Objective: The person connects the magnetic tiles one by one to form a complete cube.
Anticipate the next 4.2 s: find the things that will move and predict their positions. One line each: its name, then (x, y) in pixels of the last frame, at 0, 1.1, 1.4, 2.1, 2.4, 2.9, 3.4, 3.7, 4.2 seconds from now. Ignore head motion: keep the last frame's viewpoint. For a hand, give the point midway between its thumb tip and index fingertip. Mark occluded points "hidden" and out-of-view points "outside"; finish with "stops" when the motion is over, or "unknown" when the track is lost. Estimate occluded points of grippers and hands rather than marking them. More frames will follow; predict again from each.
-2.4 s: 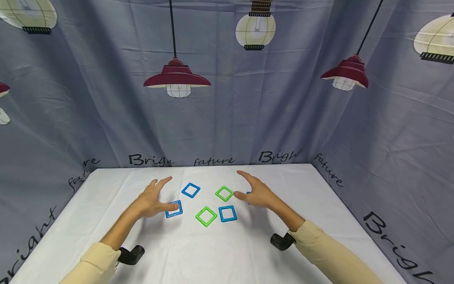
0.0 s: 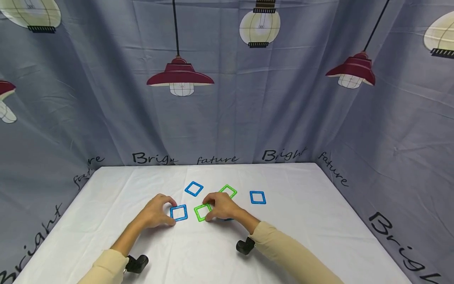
blue square magnetic tile: (179, 213) (181, 213) (183, 210) (187, 208) stops
left hand: (181, 216) (185, 214) (187, 208) (193, 202) stops
right hand: (209, 213) (204, 211) (204, 211) (204, 211) (203, 212) (203, 211) (205, 211) (206, 198) (203, 187)

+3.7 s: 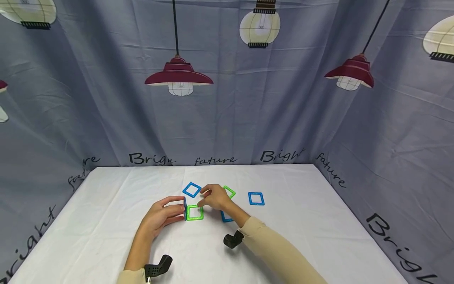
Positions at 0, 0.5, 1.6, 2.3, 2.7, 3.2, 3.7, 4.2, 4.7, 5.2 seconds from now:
blue square magnetic tile: (192, 189) (192, 190) (194, 194) (194, 197) stops
right hand: (204, 199) (202, 188) (201, 193) (201, 196) (201, 197) (201, 197) (203, 194) (203, 191) (204, 193) (204, 195)

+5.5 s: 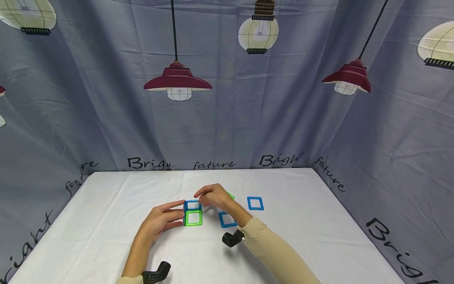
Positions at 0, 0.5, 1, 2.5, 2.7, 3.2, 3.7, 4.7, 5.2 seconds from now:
blue square magnetic tile: (228, 219) (228, 219) (228, 218) (215, 217) (212, 216) (210, 216) (210, 215) (204, 213) (203, 213)
right hand: (204, 200) (220, 200) (237, 214) (225, 219) (221, 218) (220, 217) (219, 216) (209, 210) (206, 209)

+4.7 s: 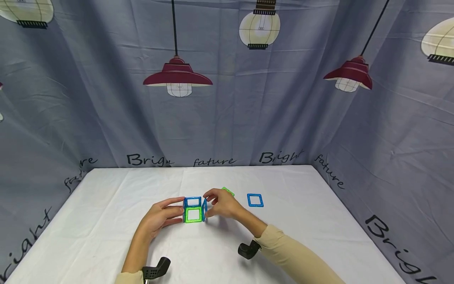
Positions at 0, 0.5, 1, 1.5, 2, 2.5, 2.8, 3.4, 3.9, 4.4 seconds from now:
blue square magnetic tile: (184, 211) (184, 211) (185, 210) (184, 211) (185, 211) (189, 216) (196, 218) stops
blue square magnetic tile: (204, 210) (203, 210) (202, 210) (203, 210) (203, 210) (202, 204) (198, 201) stops
right hand: (209, 207) (207, 206) (206, 206) (207, 206) (208, 208) (211, 206) (212, 201) (210, 200) (230, 192) (230, 200)

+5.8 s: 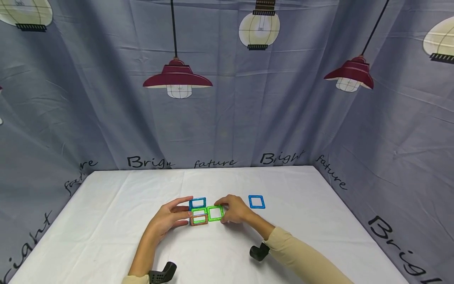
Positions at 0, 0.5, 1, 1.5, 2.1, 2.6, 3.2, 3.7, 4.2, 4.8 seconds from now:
right hand: (224, 214) (225, 215) (225, 214) (225, 212) (216, 206) (213, 206) (212, 206) (212, 206) (231, 193) (258, 191)

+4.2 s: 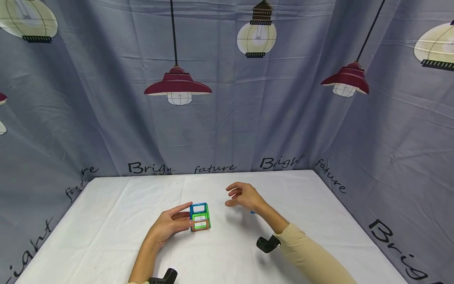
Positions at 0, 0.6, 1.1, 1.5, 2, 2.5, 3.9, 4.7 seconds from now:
blue square magnetic tile: (253, 211) (253, 211) (258, 207) (257, 207) (239, 202) (213, 206) (201, 212) (202, 211)
right hand: (231, 197) (258, 195) (263, 205) (263, 208) (246, 204) (219, 207) (207, 212) (209, 211)

